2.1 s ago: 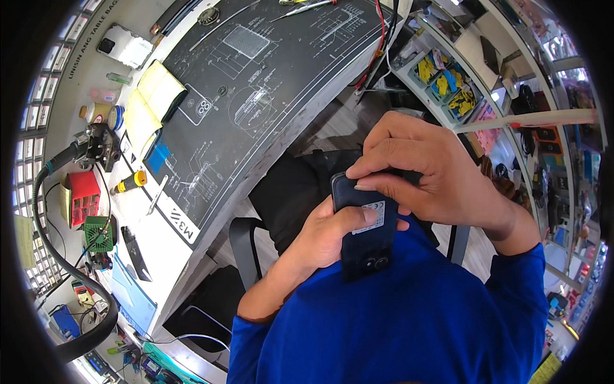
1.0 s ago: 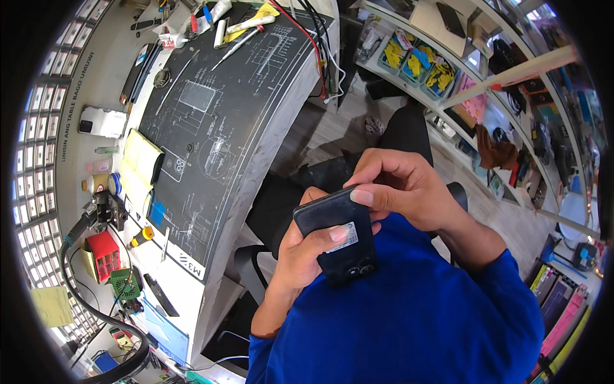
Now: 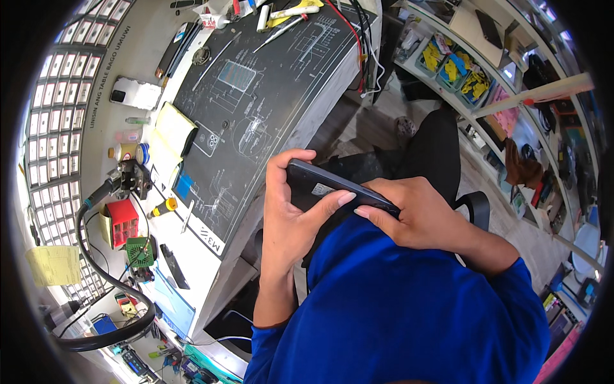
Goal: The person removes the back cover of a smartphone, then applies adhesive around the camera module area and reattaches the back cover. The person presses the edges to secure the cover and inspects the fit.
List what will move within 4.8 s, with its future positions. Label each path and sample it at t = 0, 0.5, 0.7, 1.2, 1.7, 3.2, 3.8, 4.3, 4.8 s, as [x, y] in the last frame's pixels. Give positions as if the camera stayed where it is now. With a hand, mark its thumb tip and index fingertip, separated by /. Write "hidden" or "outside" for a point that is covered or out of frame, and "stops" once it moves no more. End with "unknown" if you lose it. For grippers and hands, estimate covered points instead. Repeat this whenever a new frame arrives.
dark blue smartphone with white sticker: [341, 191] [340, 199] [339, 204] [348, 180] [376, 173] [349, 208] [334, 209] [314, 224] [311, 243]
left hand: [351, 197]/[311, 154] [338, 189]/[314, 172] [323, 185]/[314, 177] [301, 185]/[297, 185] [356, 187]/[353, 175] [331, 205]/[318, 184] [341, 212]/[304, 192] [288, 217]/[287, 211] [296, 249]/[292, 240]
right hand: [363, 216]/[361, 200] [361, 225]/[363, 211] [361, 228]/[364, 214] [373, 171]/[369, 149] [385, 163]/[370, 146] [371, 216]/[365, 204] [360, 226]/[349, 206] [336, 231]/[329, 217] [339, 244]/[325, 235]

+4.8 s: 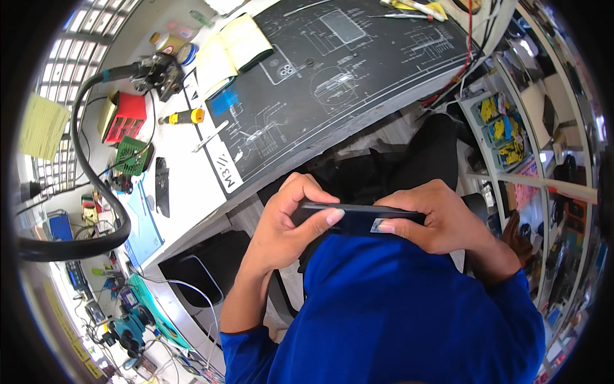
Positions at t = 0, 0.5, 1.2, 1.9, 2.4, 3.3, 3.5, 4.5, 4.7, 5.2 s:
dark blue smartphone with white sticker: [358, 217] [395, 211] [440, 220] [447, 194] [441, 194] [405, 177] [391, 172] [351, 159] [342, 104] [384, 135]
left hand: [338, 217]/[337, 206] [380, 215]/[381, 199] [425, 222]/[434, 207] [437, 197]/[433, 184] [433, 182]/[421, 179] [420, 154]/[402, 164] [406, 145]/[389, 154] [325, 127]/[332, 140] [307, 110]/[318, 113] [386, 157]/[355, 67]
right hand: [388, 229]/[375, 214] [417, 229]/[408, 211] [455, 244]/[455, 221] [461, 201]/[458, 189] [471, 180]/[458, 171] [437, 142]/[423, 143] [430, 135]/[413, 130] [421, 94]/[358, 103] [375, 164]/[354, 116] [407, 183]/[398, 150]

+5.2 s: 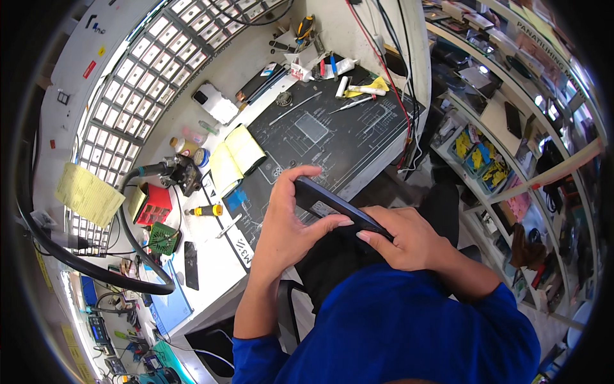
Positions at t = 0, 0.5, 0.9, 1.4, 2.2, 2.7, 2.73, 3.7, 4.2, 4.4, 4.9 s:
dark blue smartphone with white sticker: [341, 209] [368, 206] [378, 215] [360, 236] [266, 218] [256, 213] [256, 213] [293, 215] [329, 205] [352, 202] [377, 206]
small round black camera lens cover: hidden hidden hidden hidden hidden hidden hidden hidden [310, 171] [335, 165] [364, 166]
left hand: [346, 224]/[312, 170] [381, 217]/[348, 173] [376, 195]/[361, 184] [327, 194]/[334, 203] [257, 222]/[271, 209] [247, 218]/[260, 204] [247, 217]/[259, 203] [293, 219]/[306, 216] [344, 209]/[349, 213] [366, 208]/[369, 210] [390, 216]/[389, 217]
right hand: [364, 238]/[354, 217] [385, 242]/[381, 217] [394, 247]/[392, 227] [380, 252]/[380, 245] [228, 150]/[231, 167] [346, 220]/[353, 227] [337, 203]/[342, 207] [275, 176]/[266, 168] [326, 183]/[309, 169] [350, 177]/[337, 163] [381, 179]/[367, 166]

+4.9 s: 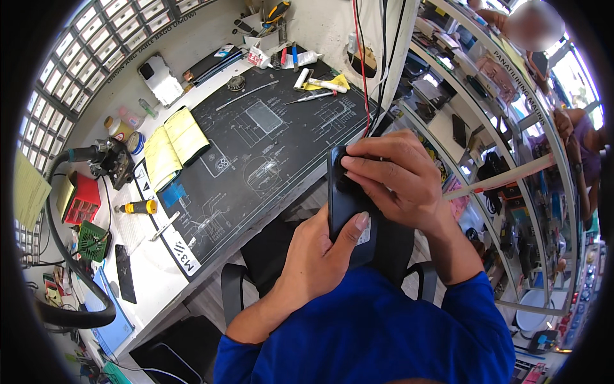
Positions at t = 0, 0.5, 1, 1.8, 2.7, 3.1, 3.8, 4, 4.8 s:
dark blue smartphone with white sticker: [350, 204] [340, 216] [309, 235] [309, 247] [310, 271] [310, 273] [304, 222] [300, 200] [319, 232]
small round black camera lens cover: [342, 160] [326, 160] [286, 168] [294, 154] [302, 181] [308, 184] [297, 161] [290, 151] [295, 183]
left hand: [364, 215]/[357, 216] [346, 216]/[352, 217] [316, 246]/[324, 238] [323, 290]/[315, 269] [316, 295]/[325, 280] [321, 295]/[325, 289] [319, 245]/[303, 244] [311, 224]/[300, 217] [332, 247]/[333, 238]
right hand: [356, 176]/[350, 161] [345, 165]/[320, 151] [311, 173]/[284, 153] [311, 156]/[278, 141] [320, 185]/[286, 172] [331, 193]/[294, 181] [316, 166]/[304, 145] [316, 161]/[309, 141] [303, 183]/[307, 170]

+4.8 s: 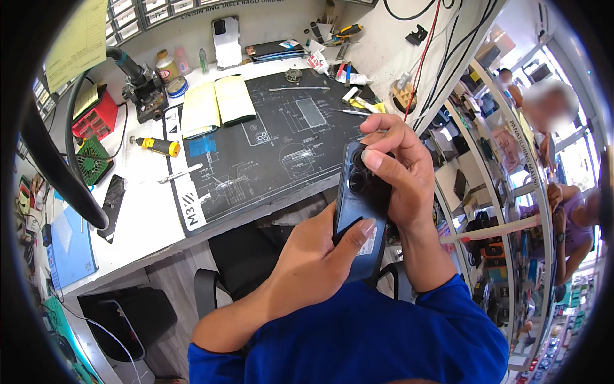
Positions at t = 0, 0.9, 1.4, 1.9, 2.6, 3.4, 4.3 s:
dark blue smartphone with white sticker: [363, 206] [351, 220] [346, 222] [343, 223] [367, 223] [348, 207] [336, 212]
small round black camera lens cover: [360, 158] hidden hidden hidden hidden [355, 166] [345, 160]
left hand: [373, 221]/[363, 222] [355, 228]/[349, 228] [351, 235]/[344, 230] [347, 231]/[343, 216] [369, 228]/[363, 223] [350, 214]/[347, 207] [351, 210]/[343, 208]
right hand: [368, 159]/[371, 153] [346, 177]/[334, 165] [345, 180]/[333, 179] [343, 184]/[329, 180] [376, 183]/[363, 187] [369, 183]/[368, 159] [354, 172]/[351, 154]

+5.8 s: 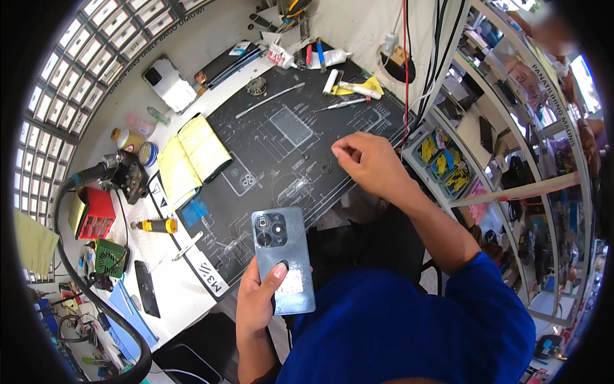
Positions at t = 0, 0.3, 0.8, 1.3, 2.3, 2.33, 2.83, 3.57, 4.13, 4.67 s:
dark blue smartphone with white sticker: [283, 260] [281, 250] [260, 252] [247, 255] [160, 302] [158, 303] [148, 310] [147, 332] [289, 327] [367, 292]
white glue bottle with red lettering: hidden hidden hidden hidden hidden hidden hidden [78, 271] [249, 321] [338, 262]
left hand: [283, 264]/[287, 248] [281, 253]/[286, 239] [258, 257]/[261, 240] [244, 259]/[246, 237] [157, 306]/[159, 294] [154, 306]/[155, 295] [147, 317]/[149, 305] [151, 338]/[142, 325] [284, 346]/[282, 316] [359, 319]/[359, 285]
right hand: [338, 150]/[339, 148] [334, 64]/[338, 58] [282, 53]/[296, 51] [249, 51]/[261, 47] [79, 287]/[82, 284] [76, 281]/[79, 276] [95, 233]/[96, 227] [82, 274]/[74, 262] [238, 311]/[235, 305] [348, 221]/[337, 226]

